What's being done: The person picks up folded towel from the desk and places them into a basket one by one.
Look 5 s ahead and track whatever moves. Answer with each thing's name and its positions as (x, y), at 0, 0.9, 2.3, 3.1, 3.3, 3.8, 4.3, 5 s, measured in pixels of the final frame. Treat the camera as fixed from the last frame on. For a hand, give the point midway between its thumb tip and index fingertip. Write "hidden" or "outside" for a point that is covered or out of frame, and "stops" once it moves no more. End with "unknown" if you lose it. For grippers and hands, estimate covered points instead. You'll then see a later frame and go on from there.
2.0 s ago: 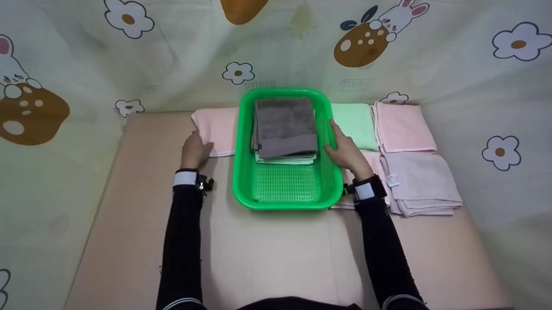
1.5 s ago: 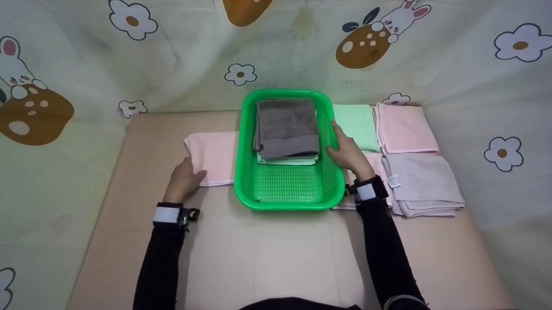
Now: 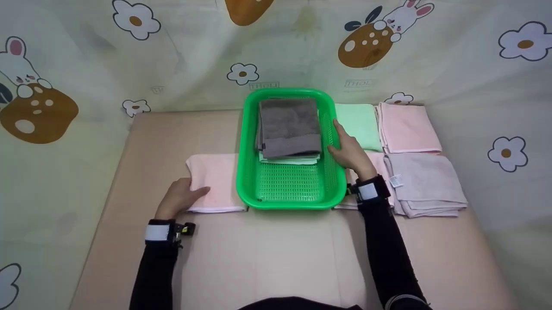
folded pink towel: (216, 183) (216, 180) (224, 110) (270, 97) (275, 97) (290, 98) (290, 114) (293, 125)
left hand: (202, 190) (205, 185) (221, 117) (258, 103) (256, 104) (266, 104) (274, 113) (274, 129)
right hand: (328, 134) (328, 133) (336, 123) (285, 98) (293, 93) (311, 90) (308, 103) (306, 114)

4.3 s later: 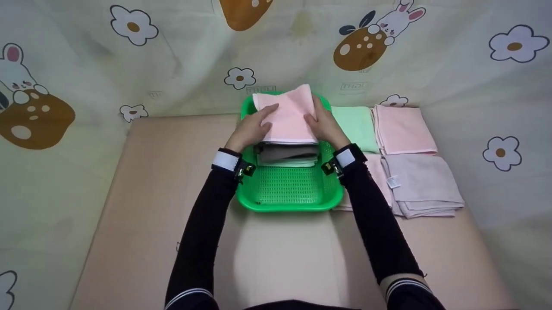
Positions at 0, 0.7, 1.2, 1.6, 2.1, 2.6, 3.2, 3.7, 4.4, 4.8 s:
folded pink towel: (286, 116) (291, 128) stops
folded pink towel: (376, 175) (376, 175) (376, 175) (376, 175) (376, 175) (376, 175) (376, 175) (362, 192) (363, 201) (363, 206)
left hand: (271, 115) (271, 132) (272, 133) (273, 134) (273, 134) (268, 131) (241, 137) (246, 145) stops
right hand: (304, 105) (302, 117) (306, 123) (305, 125) (305, 126) (306, 119) (349, 122) (350, 169) (350, 174) (352, 179)

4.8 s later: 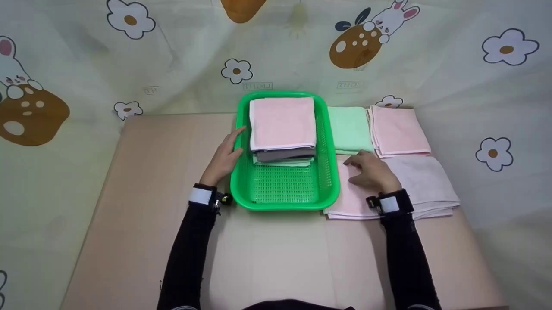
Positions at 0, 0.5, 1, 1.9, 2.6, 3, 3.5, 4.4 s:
folded pink towel: (354, 189) (356, 189) (354, 190) (370, 163) (328, 150) (293, 167) (292, 152) (289, 139)
left hand: (240, 139) (240, 138) (240, 138) (241, 138) (251, 131) (286, 165) (276, 149) (257, 134)
right hand: (346, 175) (355, 169) (354, 175) (385, 161) (350, 154) (315, 165) (312, 143) (308, 131)

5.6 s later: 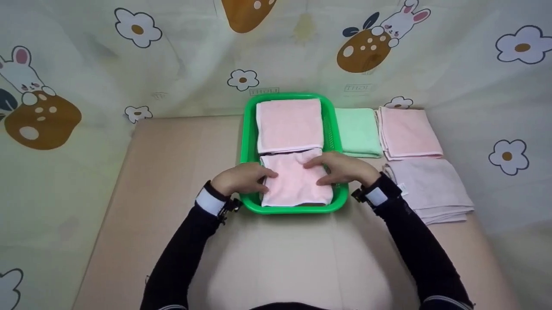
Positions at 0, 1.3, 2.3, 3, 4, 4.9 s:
folded pink towel: (295, 178) (289, 184) (287, 184) (292, 193) stops
folded light green towel: (358, 132) (358, 132) (358, 132) (358, 132) (357, 148) (367, 169)
left hand: (270, 187) (272, 189) (263, 154) (257, 152) stops
right hand: (307, 179) (312, 187) (311, 187) (348, 123) (340, 156) (371, 161)

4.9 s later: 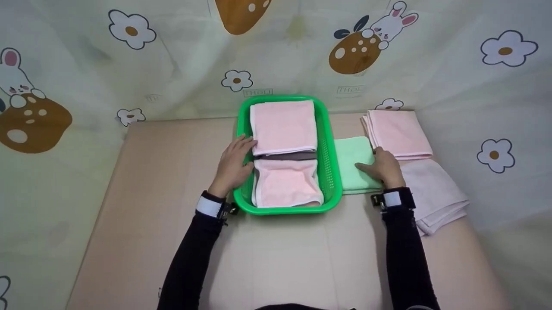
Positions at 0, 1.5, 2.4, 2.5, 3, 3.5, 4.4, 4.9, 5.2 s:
folded light green towel: (356, 164) (346, 130) (280, 146) (279, 145) (281, 146) (282, 161) (291, 178) stops
left hand: (251, 153) (258, 147) (249, 142) (248, 140) (249, 139) (251, 145) (273, 181) (271, 182) (268, 177)
right hand: (363, 161) (348, 124) (300, 139) (300, 140) (303, 140) (300, 155) (303, 177) (300, 183) (301, 182)

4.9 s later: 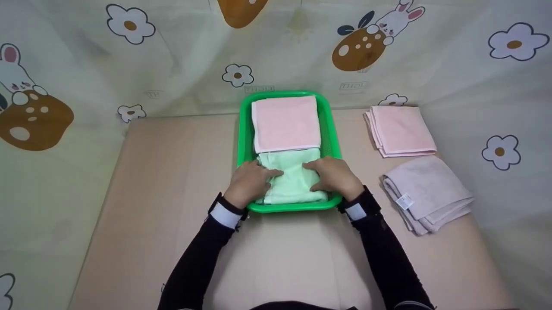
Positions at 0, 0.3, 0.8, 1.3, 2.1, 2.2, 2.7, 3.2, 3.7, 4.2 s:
folded pink towel: (400, 131) (400, 131) (400, 131) (400, 131) (400, 131) (400, 131) (402, 129) (379, 131) (355, 132) (354, 136)
left hand: (273, 181) (271, 175) (279, 181) (280, 182) (279, 175) (274, 170) (260, 157) stops
right hand: (303, 181) (304, 180) (308, 177) (308, 180) (320, 158) (332, 146) (374, 143) (352, 149) (335, 145) (367, 146)

